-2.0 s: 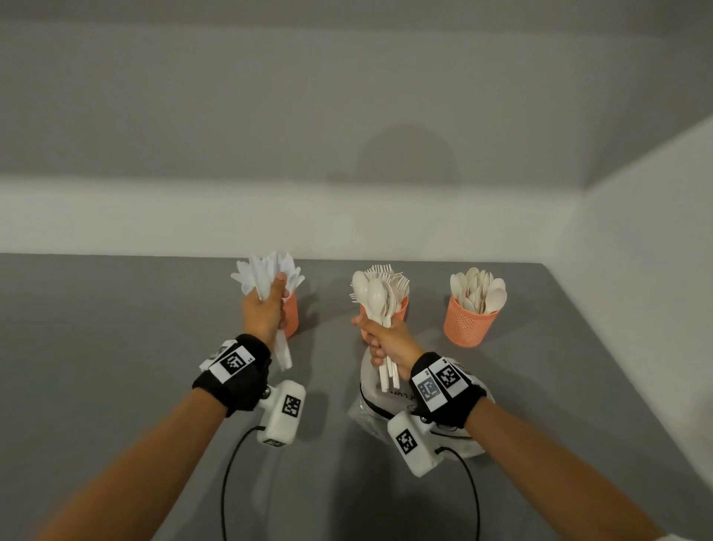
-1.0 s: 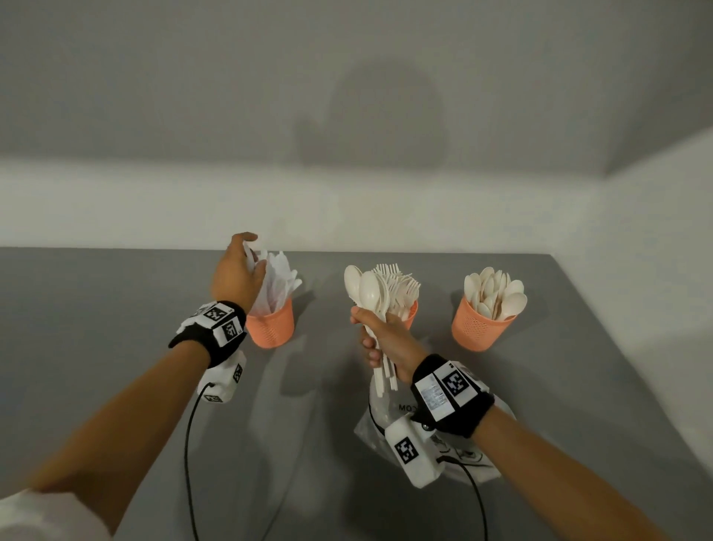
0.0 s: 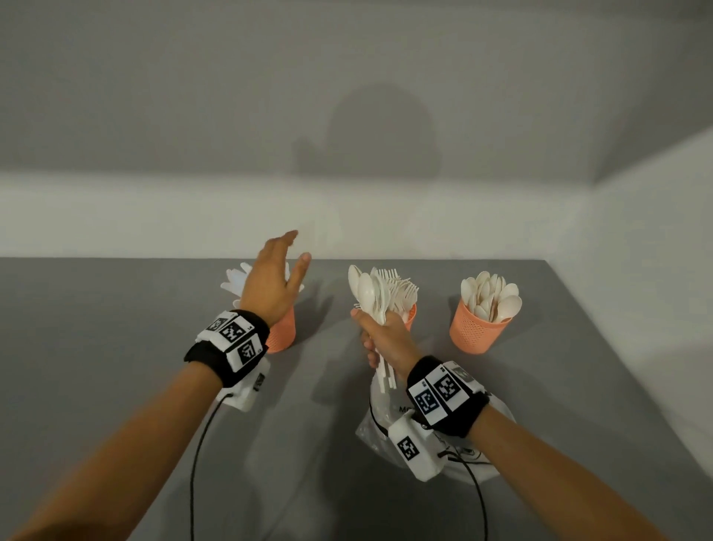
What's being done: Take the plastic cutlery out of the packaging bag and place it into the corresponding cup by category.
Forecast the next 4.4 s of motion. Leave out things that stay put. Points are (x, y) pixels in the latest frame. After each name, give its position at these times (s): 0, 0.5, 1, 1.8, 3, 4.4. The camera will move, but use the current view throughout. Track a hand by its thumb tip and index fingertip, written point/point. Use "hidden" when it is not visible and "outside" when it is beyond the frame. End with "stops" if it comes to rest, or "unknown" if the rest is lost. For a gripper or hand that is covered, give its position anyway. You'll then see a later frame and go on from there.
bunch of white plastic spoons: (374, 317) (373, 330) (412, 327) (419, 336) (414, 344) (556, 265)
bunch of white plastic forks: hidden hidden hidden (384, 322) (374, 329) (352, 290)
left hand: (307, 254)/(293, 233) (389, 307)/(392, 312) (398, 304)/(387, 303) (385, 314)/(399, 331) (418, 313)/(416, 313) (350, 256)/(365, 289)
right hand: (353, 309)/(359, 322) (351, 343)/(349, 341) (386, 328)/(385, 334) (393, 339)/(387, 348) (383, 350)/(397, 373) (539, 247)/(531, 262)

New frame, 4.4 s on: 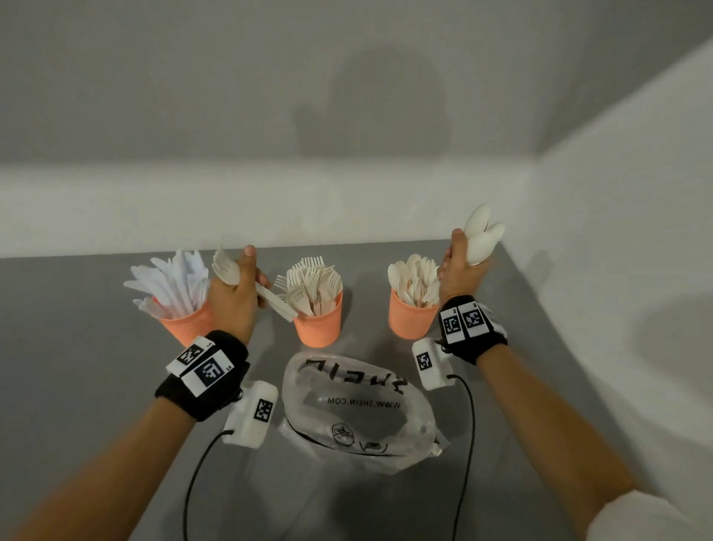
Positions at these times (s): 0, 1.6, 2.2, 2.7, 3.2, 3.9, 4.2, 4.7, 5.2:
bunch of white plastic spoons: (472, 245) (468, 262) (459, 261) (452, 260) (456, 246) (439, 271) (422, 268) (403, 265) (421, 274)
bunch of white plastic forks: (250, 283) (288, 277) (287, 277) (285, 273) (291, 271) (313, 280) (319, 284) hidden hidden
left hand: (245, 247)/(264, 281) (295, 246)/(300, 276) (294, 248)/(299, 276) (292, 244)/(299, 272) (298, 241)/(304, 270) (323, 259)/(312, 270) (334, 277)/(326, 277) (330, 272)/(319, 264) (322, 270)/(310, 272)
right hand: (453, 227)/(450, 242) (467, 241)/(454, 254) unknown

